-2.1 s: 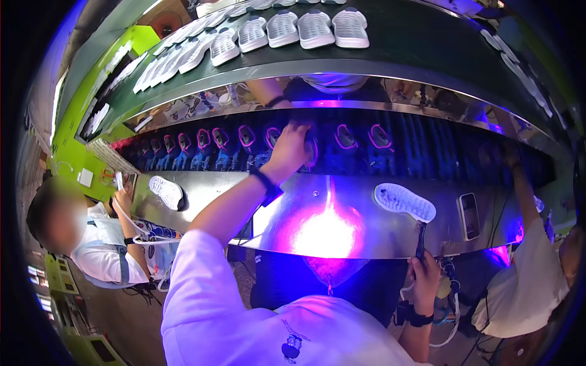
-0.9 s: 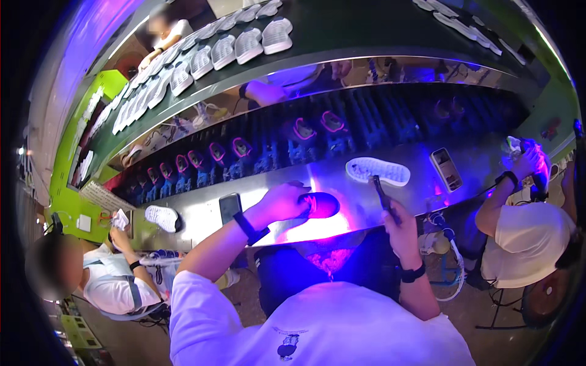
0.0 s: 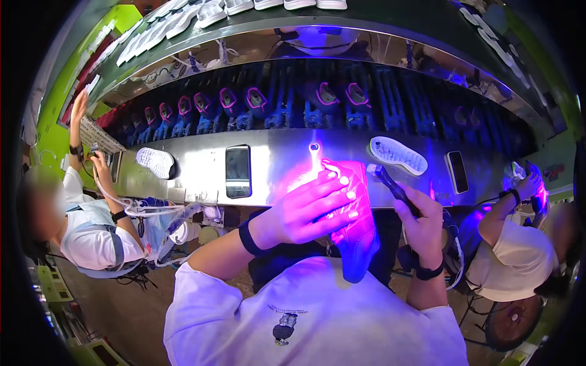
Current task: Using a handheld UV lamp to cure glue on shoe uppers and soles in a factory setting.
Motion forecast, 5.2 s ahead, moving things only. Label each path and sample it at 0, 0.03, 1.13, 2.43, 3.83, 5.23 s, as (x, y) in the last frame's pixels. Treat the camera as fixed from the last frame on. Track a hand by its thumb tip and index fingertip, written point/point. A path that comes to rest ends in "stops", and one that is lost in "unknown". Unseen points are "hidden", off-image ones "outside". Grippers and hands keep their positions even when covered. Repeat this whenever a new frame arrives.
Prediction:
dark shoe upper with pink trim: (351, 215) (351, 215) (351, 207) (344, 212) (352, 220) (339, 202)
black-handled glue brush with hose: (394, 188) (394, 186) (397, 229) (395, 215) (389, 229) (392, 205)
left hand: (336, 220)/(354, 208) (336, 221)/(355, 211) (328, 212)/(350, 203) (325, 230)/(337, 201) (352, 231)/(355, 212) (322, 190)/(338, 195)
right hand: (396, 205)/(398, 185) (396, 204)/(398, 183) (394, 243)/(392, 226) (400, 227)/(397, 208) (387, 242)/(386, 226) (398, 217)/(394, 198)

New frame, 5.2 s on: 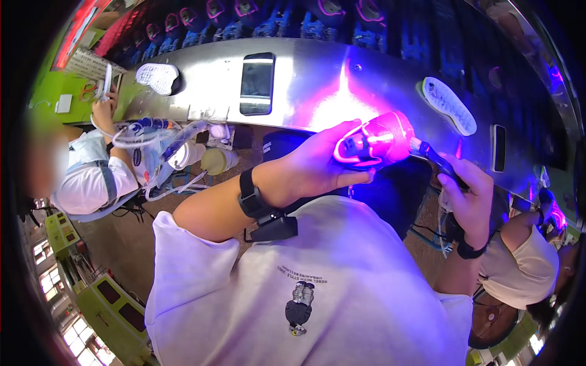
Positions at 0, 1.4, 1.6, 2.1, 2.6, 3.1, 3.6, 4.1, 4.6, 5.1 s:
dark shoe upper with pink trim: (375, 142) (409, 145) (421, 149) (410, 101) (253, 14) (259, 7) stops
dark shoe upper with pink trim: (369, 20) (369, 20) (369, 20) (369, 20) (369, 20) (369, 20) (369, 20) (344, 20) (425, 166) (438, 173)
black-handled glue brush with hose: (438, 162) (449, 185) (449, 194) (447, 172) (460, 151) (455, 139) (460, 147) (465, 162) (467, 163) (468, 170)
left hand: (355, 120)/(373, 131) (373, 150)/(402, 160) (384, 154)/(414, 170) (389, 127)/(398, 81) outside (326, 17)/outside outside (355, 14)/(347, 12) (408, 168)/(434, 153) (425, 176)/(447, 181)
right hand: (441, 179)/(442, 154) (446, 200)/(456, 176) (444, 212)/(456, 189) (438, 189)/(443, 172) (452, 167)/(459, 152) (448, 158)/(455, 141) (453, 164)/(459, 149) (457, 176)/(465, 158) (465, 179)/(474, 154) (466, 185)/(475, 160)

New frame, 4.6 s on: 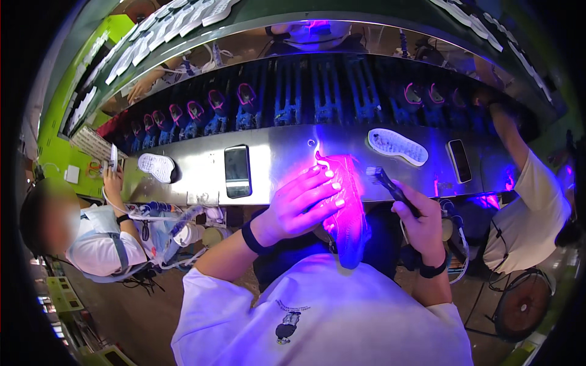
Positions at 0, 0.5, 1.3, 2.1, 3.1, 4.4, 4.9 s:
dark shoe upper with pink trim: (345, 207) (358, 209) (356, 196) (354, 202) (364, 200) (371, 206) (362, 198)
black-handled glue brush with hose: (393, 190) (396, 195) (403, 217) (401, 219) (407, 190) (405, 199) (402, 215)
left hand: (331, 213)/(339, 195) (344, 215)/(359, 212) (338, 203)/(357, 190) (331, 210)/(344, 184) (364, 229)/(364, 183) (370, 211)/(367, 199) (360, 203)/(358, 191)
right hand: (397, 205)/(396, 180) (400, 209)/(399, 184) (403, 231)/(398, 211) (401, 234)/(401, 213) (408, 203)/(406, 184) (404, 211)/(403, 192) (402, 225)/(398, 211)

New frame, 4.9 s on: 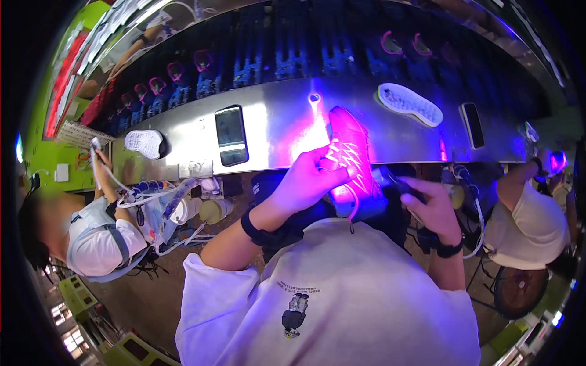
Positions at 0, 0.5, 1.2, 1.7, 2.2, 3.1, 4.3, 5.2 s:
dark shoe upper with pink trim: (353, 165) (347, 158) (354, 156) (346, 164) (346, 167) (360, 141) (356, 132) (207, 65)
black-handled glue brush with hose: (401, 186) (417, 197) (419, 172) (407, 158) (401, 160) (423, 173) (421, 181) (421, 142)
left hand: (350, 172)/(347, 157) (350, 167)/(341, 140) (341, 142)/(348, 143) (320, 152)/(343, 159) (324, 162)/(363, 184) (339, 147)/(370, 138) (348, 149)/(371, 150) (234, 40)/(225, 35)
right hand: (401, 199)/(396, 181) (410, 211)/(410, 192) (420, 185)/(420, 164) (416, 171)/(408, 147) (399, 175)/(396, 152) (420, 186)/(421, 164) (417, 194)/(419, 172) (417, 164)/(423, 145)

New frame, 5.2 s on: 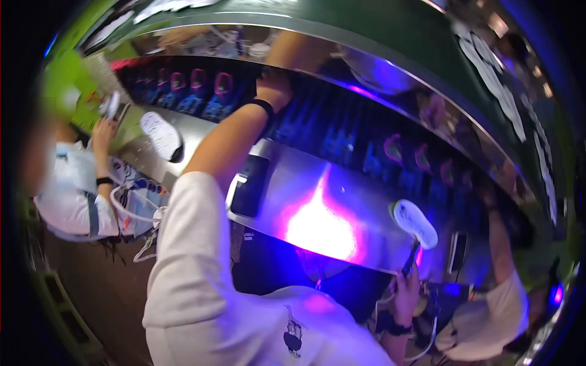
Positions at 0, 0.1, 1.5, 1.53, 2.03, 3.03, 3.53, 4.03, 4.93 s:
dark shoe upper with pink trim: (418, 167) (418, 167) (418, 167) (418, 167) (401, 194) (381, 297) (393, 289) (385, 289) (375, 267)
black-handled glue brush with hose: (410, 259) (413, 260) (409, 258) (411, 259) (414, 268) (413, 279) (409, 275) (402, 280) (386, 295)
left hand: (297, 89)/(292, 78) (329, 101)/(326, 80) (391, 156)/(408, 118) (397, 159)/(416, 121) (390, 208)/(410, 174) (358, 283)/(382, 285) (368, 280)/(390, 286) (360, 281)/(381, 288) (346, 258)/(378, 248)
right hand: (400, 276)/(411, 261) (401, 275)/(412, 261) (400, 271)/(409, 258) (401, 271)/(410, 258) (402, 282)/(411, 270) (405, 290)/(417, 270) (402, 287)/(412, 269) (395, 292)/(402, 274) (380, 303)/(381, 286)

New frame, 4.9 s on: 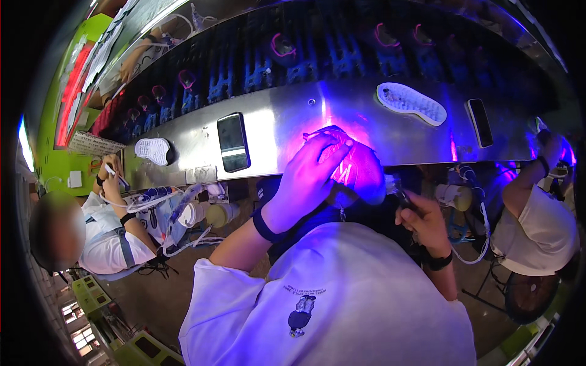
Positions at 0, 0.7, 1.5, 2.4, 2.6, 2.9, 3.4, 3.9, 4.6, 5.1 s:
dark shoe upper with pink trim: (353, 167) (336, 180) (355, 171) (342, 159) (348, 156) (347, 159) (338, 173) (347, 169) (353, 164) (343, 168)
black-handled glue brush with hose: (405, 199) (396, 183) (404, 161) (395, 190) (407, 198) (407, 184) (393, 172) (393, 158) (405, 158) (399, 159)
left hand: (329, 173)/(351, 143) (317, 203)/(319, 164) (354, 198)/(356, 165) (343, 168)/(340, 153) (352, 161)/(345, 145) (339, 148)/(343, 147) (310, 156)/(328, 157) (319, 158)/(343, 166) (336, 163)/(371, 191) (317, 162)/(340, 155)
right hand: (400, 212)/(395, 190) (398, 197)/(393, 171) (404, 177)/(399, 153) (397, 203)/(390, 182) (404, 214)/(399, 192) (409, 196)/(408, 174) (401, 185)/(391, 160) (404, 171)/(394, 145) (406, 168)/(401, 145) (399, 170)/(398, 146)

